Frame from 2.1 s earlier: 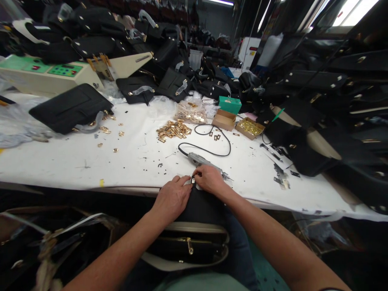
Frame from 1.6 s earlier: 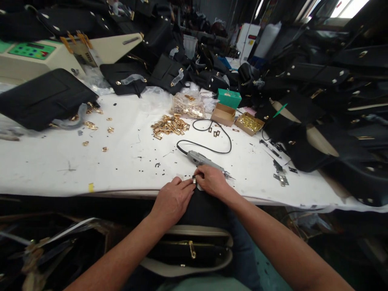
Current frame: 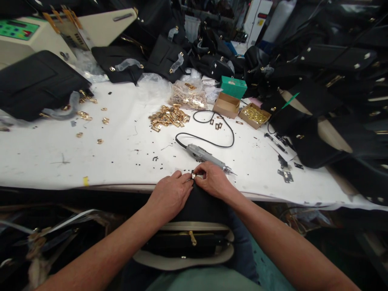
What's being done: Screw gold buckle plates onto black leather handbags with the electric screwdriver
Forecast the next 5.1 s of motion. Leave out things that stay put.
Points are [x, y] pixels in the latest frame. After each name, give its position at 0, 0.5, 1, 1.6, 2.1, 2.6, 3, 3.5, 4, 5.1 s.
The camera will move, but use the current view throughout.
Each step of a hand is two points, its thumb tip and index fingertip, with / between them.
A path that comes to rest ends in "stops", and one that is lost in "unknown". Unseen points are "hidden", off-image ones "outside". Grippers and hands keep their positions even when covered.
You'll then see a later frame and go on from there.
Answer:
black leather handbag: [190, 221] [190, 221] [190, 222] [190, 221] [192, 223] [192, 213] [196, 216] [200, 197] hidden [192, 223]
gold rectangular backing plate: [220, 125] [220, 125] [220, 125] [220, 125] [220, 125] [220, 125] [220, 125] [220, 125] [219, 123] [194, 174]
left hand: [191, 188]/[193, 187] [190, 188]/[191, 190] [190, 187]/[191, 189] [189, 189]/[191, 189] [189, 190]/[195, 186] [191, 197]/[189, 193] [193, 195]/[194, 190] [191, 188]/[194, 181] unknown
right hand: [196, 177]/[194, 175] [195, 177]/[194, 176] [195, 176]/[194, 176] [196, 179]/[194, 175] [198, 176]/[194, 172] [196, 179]/[190, 178] [201, 179]/[196, 176] [230, 145]/[227, 145] [217, 125]/[218, 124] [195, 173]/[192, 174]

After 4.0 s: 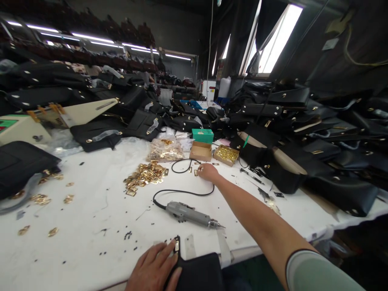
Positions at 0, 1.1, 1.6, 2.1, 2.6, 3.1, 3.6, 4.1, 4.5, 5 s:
black leather handbag: hidden outside outside outside outside outside outside outside [196, 281] [196, 278]
gray electric screwdriver: [191, 215] [191, 215] [191, 215] [191, 215] [191, 215] [191, 215] [191, 215] [190, 215] [217, 181] [250, 162]
gold rectangular backing plate: [199, 171] [178, 248] [177, 246] [177, 249] [176, 244] [178, 248] [178, 242] [178, 246] [179, 244] [179, 242]
right hand: [198, 173]/[199, 171] [180, 243]/[177, 246] [179, 243]/[178, 244] [183, 239]/[180, 244] [182, 240]/[176, 244] [183, 239]/[176, 245] [182, 241]/[176, 244] [190, 226]/[189, 211] [219, 182]/[213, 184] [242, 156]/[244, 160]

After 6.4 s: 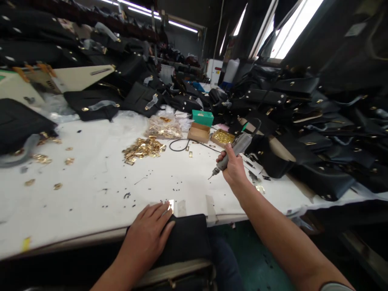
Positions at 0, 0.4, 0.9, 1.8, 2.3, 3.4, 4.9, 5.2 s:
black leather handbag: [177, 252] [167, 274] [166, 275] [167, 274] [168, 273] [167, 273] [168, 276] [167, 276]
gray electric screwdriver: [233, 154] [197, 180] [194, 182] [192, 182] [192, 182] [187, 173] [191, 186] [193, 185]
right hand: [228, 144]/[227, 149] [191, 170]/[192, 175] [186, 172]/[188, 178] [184, 173]/[186, 179] [184, 174]/[184, 179] [173, 170]/[174, 175] [174, 187]/[179, 196] [174, 186]/[179, 194]

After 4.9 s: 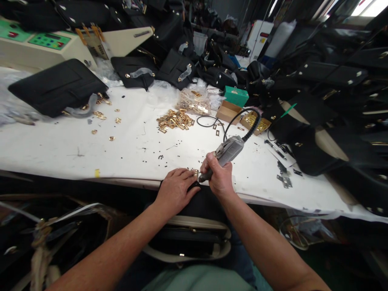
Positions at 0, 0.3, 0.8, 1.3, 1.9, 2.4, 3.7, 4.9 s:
black leather handbag: [192, 221] [191, 221] [190, 220] [191, 220] [190, 220] [190, 220] [192, 220] [194, 237]
gray electric screwdriver: [222, 158] [224, 157] [222, 155] [225, 153] [223, 154] [223, 155] [203, 155] [212, 150]
left hand: [198, 188]/[200, 178] [198, 188]/[201, 178] [198, 188]/[201, 178] [196, 185]/[201, 178] [196, 185]/[201, 179] [197, 185]/[200, 178] [197, 186]/[195, 177] [190, 204]/[191, 198]
right hand: [208, 153]/[209, 163] [209, 152]/[210, 161] [206, 150]/[208, 161] [208, 148]/[209, 159] [206, 150]/[208, 160] [208, 150]/[209, 160] [187, 158]/[193, 165] [213, 157]/[209, 149]

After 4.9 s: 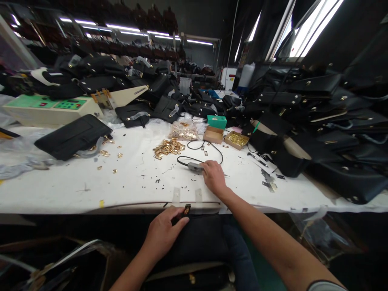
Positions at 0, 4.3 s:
left hand: [185, 218]/[186, 213] outside
right hand: [202, 173]/[199, 168] [182, 205]/[185, 204]

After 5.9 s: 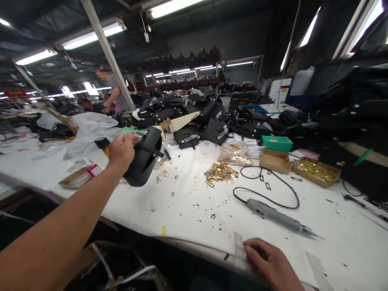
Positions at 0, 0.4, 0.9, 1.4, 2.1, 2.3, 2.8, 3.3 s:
black leather handbag: [143, 157] [202, 247] outside outside outside outside outside [280, 289]
left hand: [131, 134]/[137, 140] [195, 184]/[194, 199] [295, 287]/outside [278, 283]/[270, 278] [272, 270]/[268, 286] [276, 272]/[269, 281] [273, 271]/[272, 267] [259, 260]/[253, 273]
right hand: [245, 247]/[243, 253] [275, 286]/[270, 242] outside [291, 285]/[277, 280] [285, 279]/[285, 282] [310, 259]/[311, 265] [299, 233]/[296, 237] [235, 179]/[232, 176]

